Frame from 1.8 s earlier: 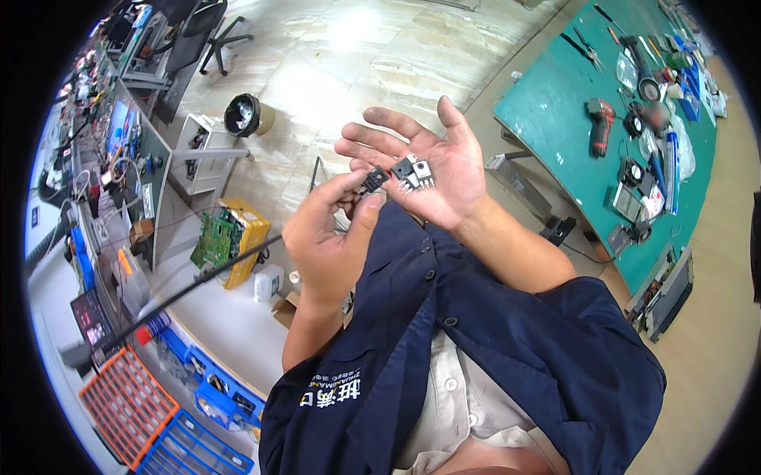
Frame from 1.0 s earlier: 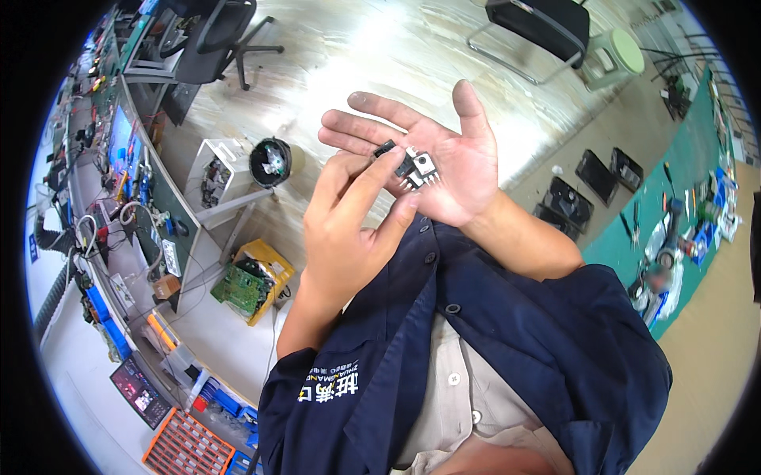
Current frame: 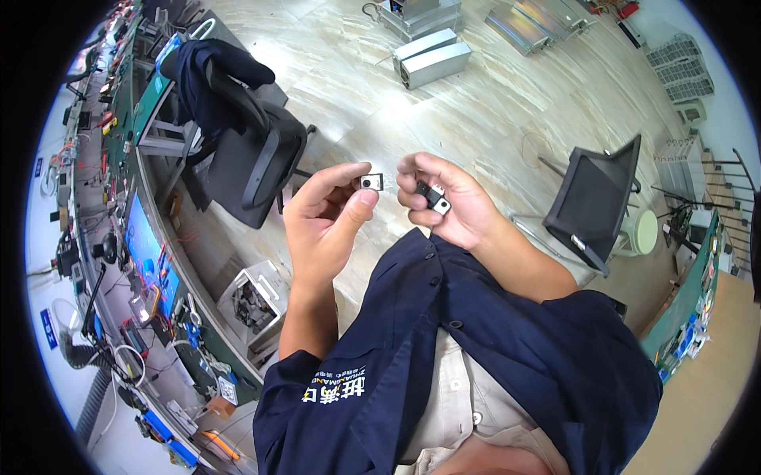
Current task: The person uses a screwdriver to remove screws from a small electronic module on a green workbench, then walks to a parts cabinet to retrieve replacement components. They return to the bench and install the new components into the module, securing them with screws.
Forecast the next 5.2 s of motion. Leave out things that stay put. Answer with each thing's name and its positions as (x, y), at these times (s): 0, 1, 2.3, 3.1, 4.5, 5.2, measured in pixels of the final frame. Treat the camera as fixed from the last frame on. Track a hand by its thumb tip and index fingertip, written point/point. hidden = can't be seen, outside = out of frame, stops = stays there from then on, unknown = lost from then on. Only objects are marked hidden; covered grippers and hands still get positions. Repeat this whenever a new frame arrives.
three-legged power transistor: (372, 182) outside hidden hidden hidden (140, 2)
left hand: (376, 199)/(366, 169) outside unknown
right hand: (423, 153)/(396, 167) outside unknown

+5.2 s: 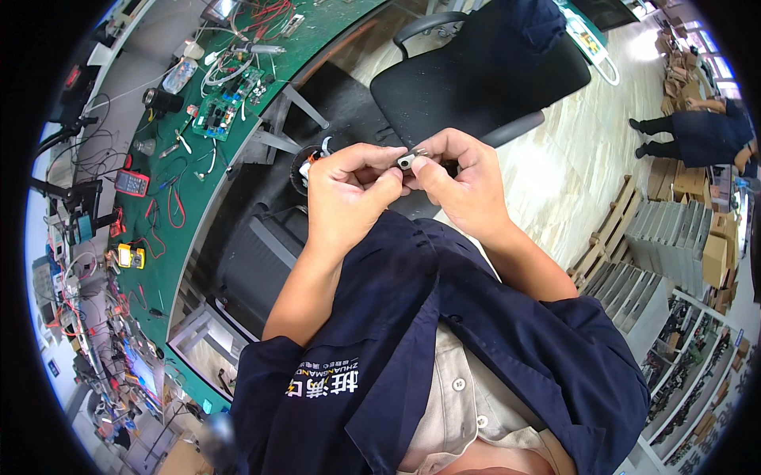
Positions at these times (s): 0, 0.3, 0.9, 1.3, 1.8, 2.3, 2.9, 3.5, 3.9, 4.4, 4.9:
three-legged power transistor: (408, 160) (307, 109) (254, 47) (227, 40) (172, 106) (165, 153) (182, 132) (288, 195) (345, 204) (391, 127) (407, 28)
three-legged power transistor: hidden hidden hidden hidden hidden hidden hidden hidden hidden (397, 112) (425, 15)
three-legged power transistor: hidden hidden hidden hidden hidden hidden hidden hidden hidden (393, 115) (420, 14)
three-legged power transistor: hidden hidden hidden hidden hidden hidden hidden hidden hidden (390, 118) (415, 14)
left hand: (400, 172)/(404, 152) (311, 127)/(313, 111) (259, 64)/(259, 53) (235, 53)/(233, 46) (181, 116)/(179, 109) (175, 159)/(173, 152) (191, 139)/(192, 138) (299, 195)/(295, 197) (352, 201)/(349, 204) (393, 134)/(386, 132) (402, 31)/(403, 30)
right hand: (418, 163)/(415, 164) (319, 112)/(322, 115) (264, 49)/(266, 54) (237, 41)/(239, 46) (181, 106)/(183, 108) (176, 149)/(178, 150) (192, 132)/(193, 132) (294, 193)/(295, 193) (347, 200)/(349, 202) (373, 115)/(382, 124) outside/(401, 9)

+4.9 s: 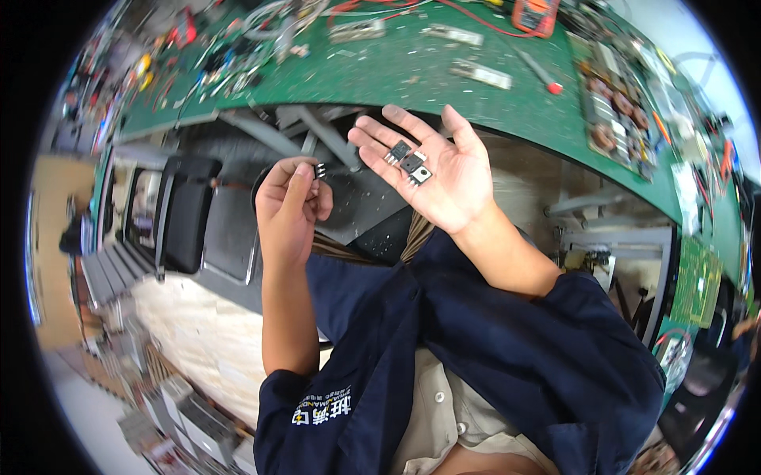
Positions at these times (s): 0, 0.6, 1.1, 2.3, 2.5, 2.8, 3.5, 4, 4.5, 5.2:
three-legged power transistor: (316, 171) (422, 49) hidden hidden (426, 54) stops
three-legged power transistor: (420, 175) (542, 103) (494, 68) hidden hidden hidden hidden hidden (436, 65) (436, 65)
three-legged power transistor: (411, 163) (540, 67) (489, 21) (502, 24) (498, 32) (482, 24) (476, 26) (475, 36) (479, 41) (469, 63)
three-legged power transistor: (400, 151) (535, 65) (485, 22) (496, 26) (495, 25) (491, 27) hidden hidden hidden hidden
left hand: (300, 168)/(312, 166) (429, 35)/(430, 32) (474, 38)/(478, 16) (486, 37)/(490, 21) (489, 33)/(490, 27) (477, 18)/(477, 26) (475, 32)/(477, 23) (469, 42)/(477, 27) (469, 46)/(481, 30) (463, 70)/(469, 56)
right hand: (450, 106)/(384, 111) (578, 51)/(537, 39) (530, 4)/outside (545, 14)/(496, 6) (543, 15)/(491, 7) (537, 19)/(495, 7) (482, 24)/(476, 28) (478, 39)/(477, 41) (480, 41)/(478, 44) (523, 62)/(522, 53)

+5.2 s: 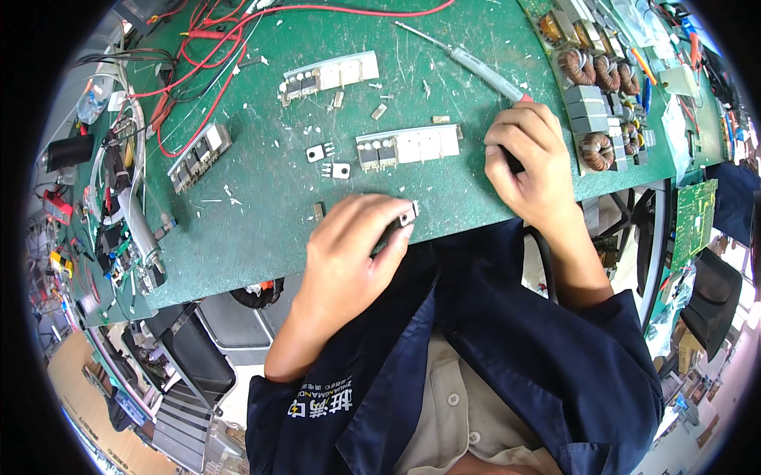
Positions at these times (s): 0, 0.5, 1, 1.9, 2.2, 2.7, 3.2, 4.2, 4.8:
three-legged power transistor: (408, 215) (387, 217) (398, 200) (399, 195) stops
gray screwdriver with red cap: (478, 68) (454, 76) (497, 232) (475, 229) stops
left hand: (401, 229)/(403, 207) (393, 233)/(390, 213) (398, 218)/(384, 197) (395, 213)/(388, 206) (396, 212)/(391, 202) (391, 210)/(388, 200) (398, 209)/(392, 202) stops
right hand: (493, 147)/(491, 136) (497, 93)/(495, 72) (511, 243)/(498, 218) (502, 246)/(475, 214) stops

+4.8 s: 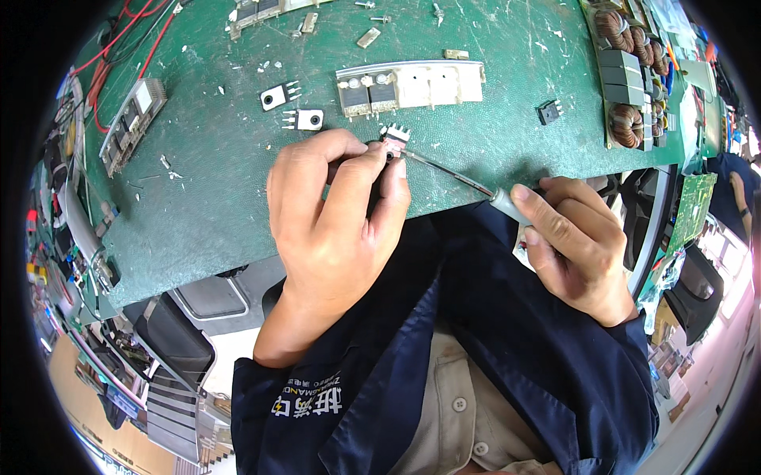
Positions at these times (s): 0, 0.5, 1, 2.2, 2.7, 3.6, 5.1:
gray screwdriver with red cap: (502, 201) (491, 195) (495, 197) (495, 197) (500, 201) (495, 197) (555, 122)
left hand: (387, 166)/(383, 153) (389, 164)/(381, 148) (389, 164)/(385, 148) (386, 165)/(378, 149) (385, 166)/(379, 149) (389, 166)/(382, 151) (398, 329)/(386, 319)
right hand: (526, 228)/(510, 182) (524, 225)/(509, 180) (527, 227)/(513, 181) (523, 226)/(508, 181) (524, 227)/(509, 180) (519, 227)/(504, 179) (579, 237)/(579, 203)

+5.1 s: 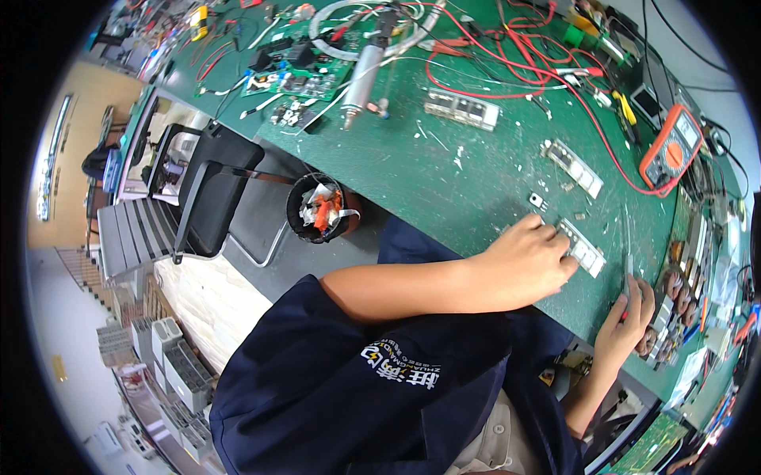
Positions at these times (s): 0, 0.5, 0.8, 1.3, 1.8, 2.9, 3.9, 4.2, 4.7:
three-legged power transistor: hidden hidden (590, 225) (605, 225) (619, 225) (589, 213) (576, 223) stops
gray screwdriver with red cap: (628, 264) (636, 228) (644, 207) stops
slim silver craft knife: hidden hidden hidden (746, 221) (746, 221) (629, 262) (576, 247) stops
left hand: (548, 283)/(551, 271) (568, 237)/(574, 229) (580, 225)/(588, 218) (615, 225)/(624, 218) (612, 223)/(623, 219) (581, 221)/(590, 206) (565, 231)/(570, 221) stops
right hand: (628, 298)/(633, 278) (640, 250)/(651, 238) (596, 243)/(613, 222) (618, 240)/(627, 230) (732, 216)/(733, 207) (631, 279)/(638, 256) (587, 274)/(587, 244) stops

